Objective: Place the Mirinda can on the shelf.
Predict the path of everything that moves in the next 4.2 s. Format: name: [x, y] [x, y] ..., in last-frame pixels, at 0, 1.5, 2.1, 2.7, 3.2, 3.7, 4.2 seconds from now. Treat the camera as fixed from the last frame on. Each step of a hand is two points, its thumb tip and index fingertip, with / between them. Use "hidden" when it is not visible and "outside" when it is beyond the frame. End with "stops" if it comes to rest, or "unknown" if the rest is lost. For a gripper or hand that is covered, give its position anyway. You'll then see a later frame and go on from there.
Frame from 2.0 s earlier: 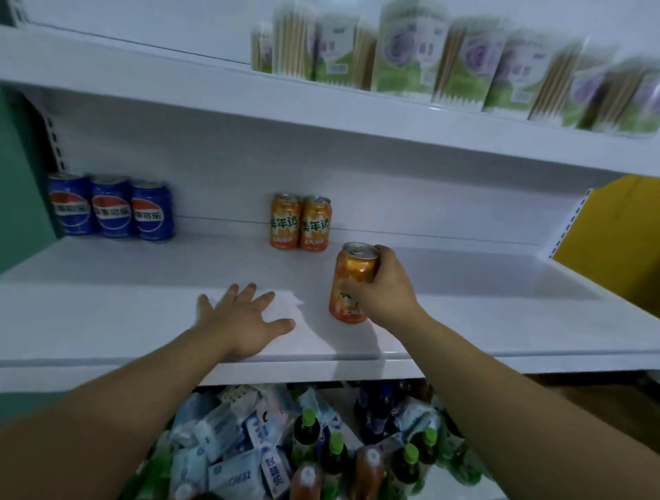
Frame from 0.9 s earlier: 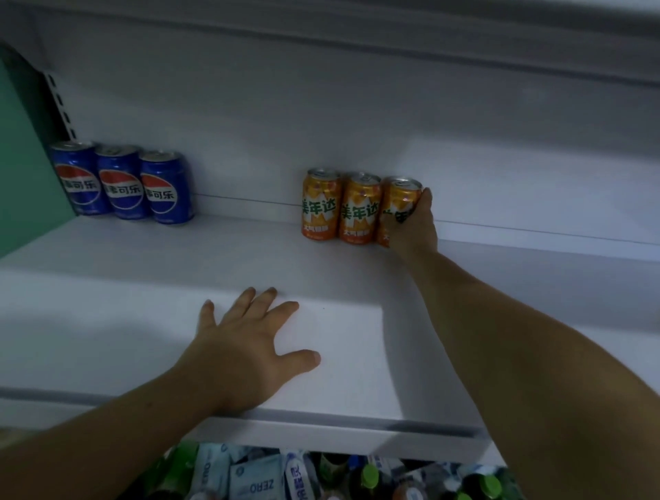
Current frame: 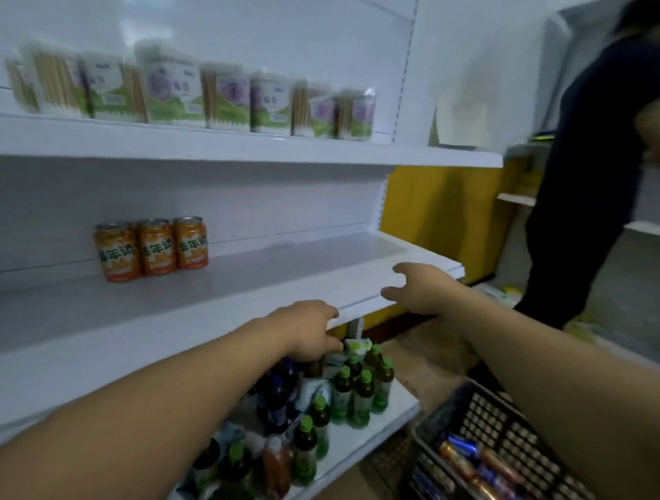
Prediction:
orange Mirinda can: hidden outside outside [514, 399] [393, 295] [244, 291] [224, 262]
left hand: [346, 343]/[338, 309] outside outside [508, 429]/[500, 403] [379, 328]/[361, 294] [203, 339]/[188, 318] [192, 334]/[166, 313]
right hand: [379, 285]/[395, 262] outside outside [507, 393]/[525, 375] [381, 279]/[394, 252] [234, 281]/[251, 250] [220, 256]/[239, 234]

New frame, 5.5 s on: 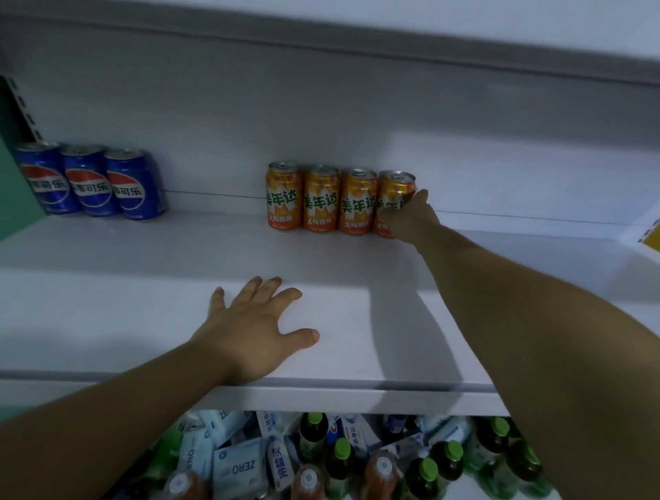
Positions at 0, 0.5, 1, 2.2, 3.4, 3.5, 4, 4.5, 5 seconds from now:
orange Mirinda can: outside outside outside outside outside outside outside [282, 319] [276, 270]
left hand: [314, 325]/[299, 283] [476, 385]/[456, 314] unknown
right hand: [380, 209]/[412, 196] [565, 320]/[603, 272] unknown

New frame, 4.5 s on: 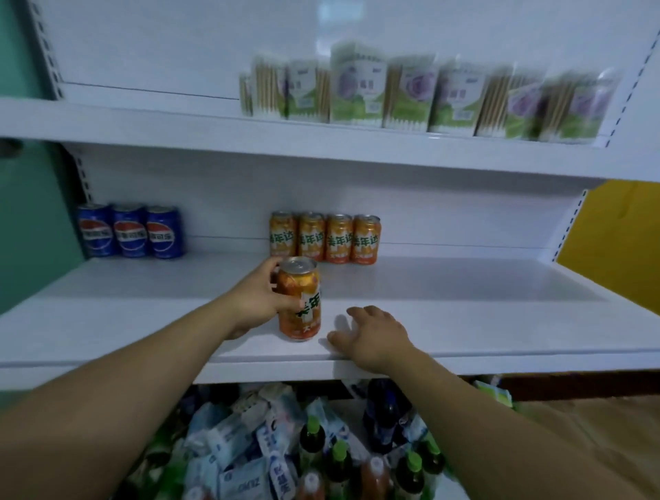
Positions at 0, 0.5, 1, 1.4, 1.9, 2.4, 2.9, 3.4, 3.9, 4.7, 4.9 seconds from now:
orange Mirinda can: [298, 298] [287, 277] [281, 252] [280, 245] stops
left hand: [305, 306]/[297, 258] [299, 289]/[275, 249] [287, 257]/[273, 238] [286, 251]/[265, 230] [291, 254]/[254, 233] [436, 337]/[426, 289] outside outside outside outside outside
right hand: [328, 329]/[349, 304] [327, 326]/[343, 315] [328, 325]/[342, 312] [328, 324]/[342, 311] [327, 322]/[343, 307] [468, 363]/[483, 343] outside outside outside outside outside

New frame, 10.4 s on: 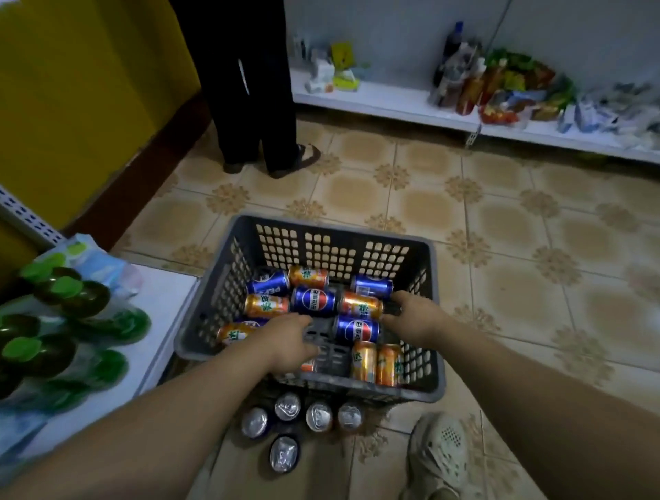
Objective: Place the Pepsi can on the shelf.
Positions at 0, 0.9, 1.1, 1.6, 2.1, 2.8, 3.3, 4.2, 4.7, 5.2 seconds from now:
blue Pepsi can: [357, 330] [350, 324] [347, 316] [224, 258] hidden hidden hidden hidden hidden hidden
left hand: [322, 346]/[311, 315] [334, 342]/[329, 325] [334, 338]/[325, 313] [253, 336]/[238, 256] unknown
right hand: [379, 315]/[386, 296] [351, 324]/[361, 320] [343, 318]/[360, 287] [180, 238]/[245, 167] unknown

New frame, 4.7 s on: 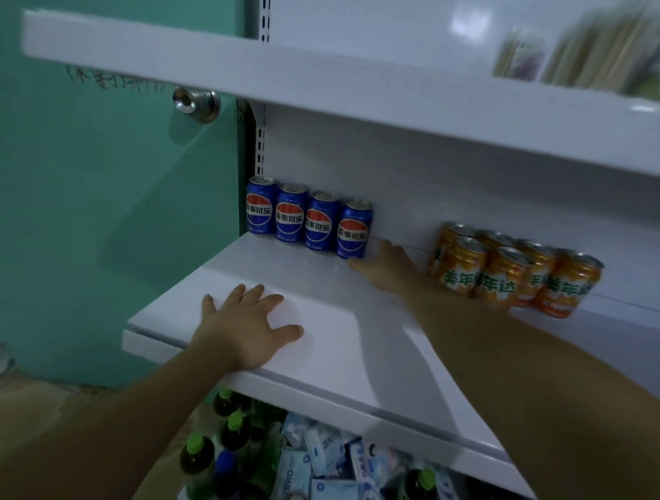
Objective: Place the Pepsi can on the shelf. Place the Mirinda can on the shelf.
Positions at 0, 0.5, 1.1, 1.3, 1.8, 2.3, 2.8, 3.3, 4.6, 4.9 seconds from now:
orange Mirinda can: outside outside outside outside outside outside outside hidden [611, 379] [584, 344]
left hand: [301, 320]/[282, 288] [615, 480]/[573, 392] unknown
right hand: [344, 259]/[377, 243] outside unknown

